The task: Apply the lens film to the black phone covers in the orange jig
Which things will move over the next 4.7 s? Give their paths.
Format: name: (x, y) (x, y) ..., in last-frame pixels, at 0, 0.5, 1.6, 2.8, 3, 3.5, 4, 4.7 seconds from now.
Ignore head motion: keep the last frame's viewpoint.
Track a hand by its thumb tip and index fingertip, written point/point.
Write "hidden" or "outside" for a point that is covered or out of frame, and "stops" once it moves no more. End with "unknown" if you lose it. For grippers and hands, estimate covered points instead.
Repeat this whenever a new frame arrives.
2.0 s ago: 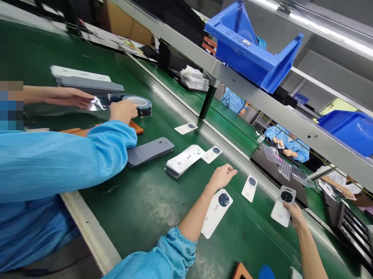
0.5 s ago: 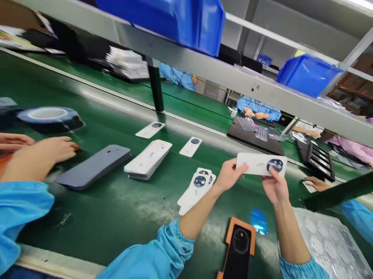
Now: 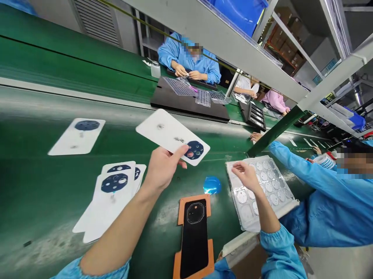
white phone back cover: (173, 136) (148, 131) (180, 149) (198, 173) stops
round white lens film: hidden (257, 177) (191, 215) (194, 216) stops
left hand: (192, 149)/(190, 148) (175, 142)/(168, 142) (193, 158)/(193, 161) (201, 178)/(207, 171) (201, 179)/(207, 169) stops
right hand: (232, 169)/(232, 168) (258, 178)/(259, 174) (204, 214)/(194, 214) (209, 175)/(206, 175) stops

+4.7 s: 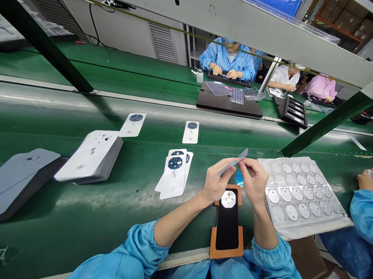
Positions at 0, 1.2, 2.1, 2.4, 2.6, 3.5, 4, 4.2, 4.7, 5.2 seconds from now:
white phone back cover: (234, 162) (237, 168) (224, 151) (210, 146) (225, 207) (230, 219) (228, 223) (228, 222) (229, 225) (228, 222)
blue protective film: hidden hidden (248, 162) (246, 178) stops
left hand: (234, 168)/(240, 160) (236, 175)/(243, 162) (221, 150)/(227, 151) (216, 155)/(222, 158) (221, 204)/(234, 194) (220, 212)/(226, 203) (219, 222)/(226, 204) (217, 219)/(226, 204) (220, 224)/(228, 204) (232, 190)/(229, 189)
right hand: (242, 164)/(239, 164) (242, 165)/(240, 163) (251, 166)/(250, 168) (255, 176)/(256, 180) (252, 196)/(245, 187) (242, 209)/(232, 200) (241, 215)/(231, 199) (241, 214)/(232, 200) (242, 219)/(231, 203) (243, 224)/(232, 204)

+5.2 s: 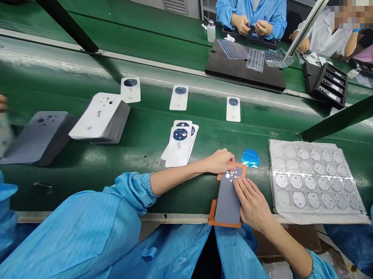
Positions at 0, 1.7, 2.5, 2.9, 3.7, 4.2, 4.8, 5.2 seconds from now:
white phone back cover: (229, 196) (278, 118) stops
white phone back cover: (233, 109) (239, 110) (239, 104) (238, 122) (211, 126) (198, 133) (213, 137) (224, 153)
round white lens film: hidden hidden hidden hidden (305, 154) (229, 177) (224, 182) (227, 183)
left hand: (236, 170)/(233, 168) (211, 116)/(216, 113) (204, 112)/(208, 106) (227, 127)/(226, 133) (215, 128)/(218, 127) (214, 140)/(212, 137) (219, 142)/(221, 144) (226, 158)/(236, 151)
right hand: (242, 203)/(234, 183) (242, 115)/(246, 114) (243, 111)/(246, 109) (266, 126)/(265, 121) (303, 155)/(307, 151) (235, 185)/(226, 179) (234, 175)/(228, 169) (236, 155)/(233, 155)

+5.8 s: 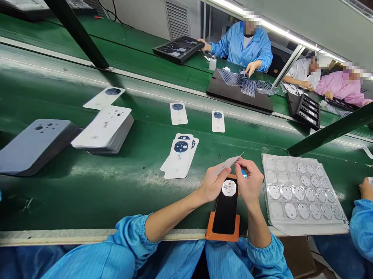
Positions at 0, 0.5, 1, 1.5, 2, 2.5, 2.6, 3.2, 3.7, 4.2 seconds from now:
white phone back cover: (229, 163) (233, 167) (236, 169) (210, 153) (231, 203) (230, 206) (229, 206) (226, 209) (244, 204) (262, 187)
blue protective film: hidden hidden hidden (247, 168) (255, 177) (258, 177) (258, 177) (258, 177) (258, 177) hidden
left hand: (230, 168)/(237, 159) (233, 176)/(238, 157) (236, 178)/(240, 159) (212, 153)/(217, 153) (220, 198)/(236, 193) (220, 198)/(227, 193) (219, 198)/(226, 191) (216, 207)/(225, 197) (223, 195)/(228, 178) (242, 182)/(240, 188)
right hand: (239, 165)/(235, 164) (239, 165)/(235, 162) (238, 166)/(236, 163) (254, 168)/(254, 172) (262, 186)/(261, 182) (242, 203)/(233, 193) (242, 201)/(232, 192) (239, 214)/(231, 195) (248, 206)/(240, 196) (257, 192)/(254, 187)

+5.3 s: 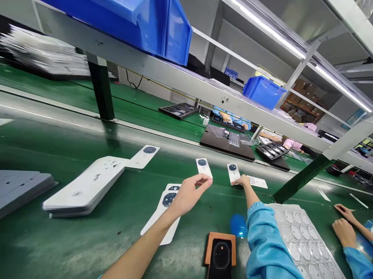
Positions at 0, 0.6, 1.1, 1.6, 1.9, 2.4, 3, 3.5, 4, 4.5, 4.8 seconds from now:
white phone back cover: (234, 173) (233, 188) (216, 178) (210, 177) (209, 176) (234, 204) (241, 211) (235, 202) (243, 258) (238, 276) outside
round white lens film: hidden hidden (274, 249) (227, 248) (223, 250) (226, 251) (226, 251) (226, 251) hidden hidden hidden
blue protective film: hidden hidden hidden hidden hidden hidden hidden (242, 214) (251, 226) (251, 226) hidden
left hand: (212, 180)/(212, 185) (226, 196)/(224, 198) (220, 183)/(216, 179) (216, 181)/(214, 175) (218, 184)/(216, 184) (238, 208)/(241, 212) (241, 218)/(245, 208) (232, 205)/(234, 205) (220, 258)/(237, 244) (211, 269)/(233, 258) outside/(221, 260)
right hand: (236, 176)/(239, 175) (281, 211)/(278, 205) (277, 256)/(278, 247) (233, 256)/(225, 248) (227, 266)/(220, 259) (242, 219)/(240, 217) (243, 213)/(241, 213) (249, 214)/(247, 217) (252, 247)/(247, 236) (240, 271)/(232, 261) (236, 276)/(228, 255)

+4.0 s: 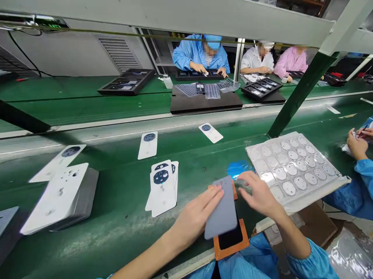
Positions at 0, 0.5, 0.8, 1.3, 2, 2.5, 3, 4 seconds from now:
white phone back cover: (222, 207) (228, 214) (228, 216) (228, 214) (245, 198) (244, 123) stops
white phone back cover: (210, 133) (210, 133) (210, 133) (210, 133) (210, 133) (210, 133) (204, 135) (184, 140)
left hand: (210, 207)/(222, 193) (210, 212)/(226, 200) (214, 217)/(220, 202) (217, 226)/(221, 206) (221, 195)/(223, 197) (208, 162)/(207, 154) (154, 149)/(164, 148) (181, 151)/(181, 146)
right hand: (243, 186)/(236, 180) (236, 205)/(227, 201) (235, 207)/(225, 197) (238, 219)/(227, 202) (244, 200)/(238, 195) (234, 130)/(236, 129) unknown

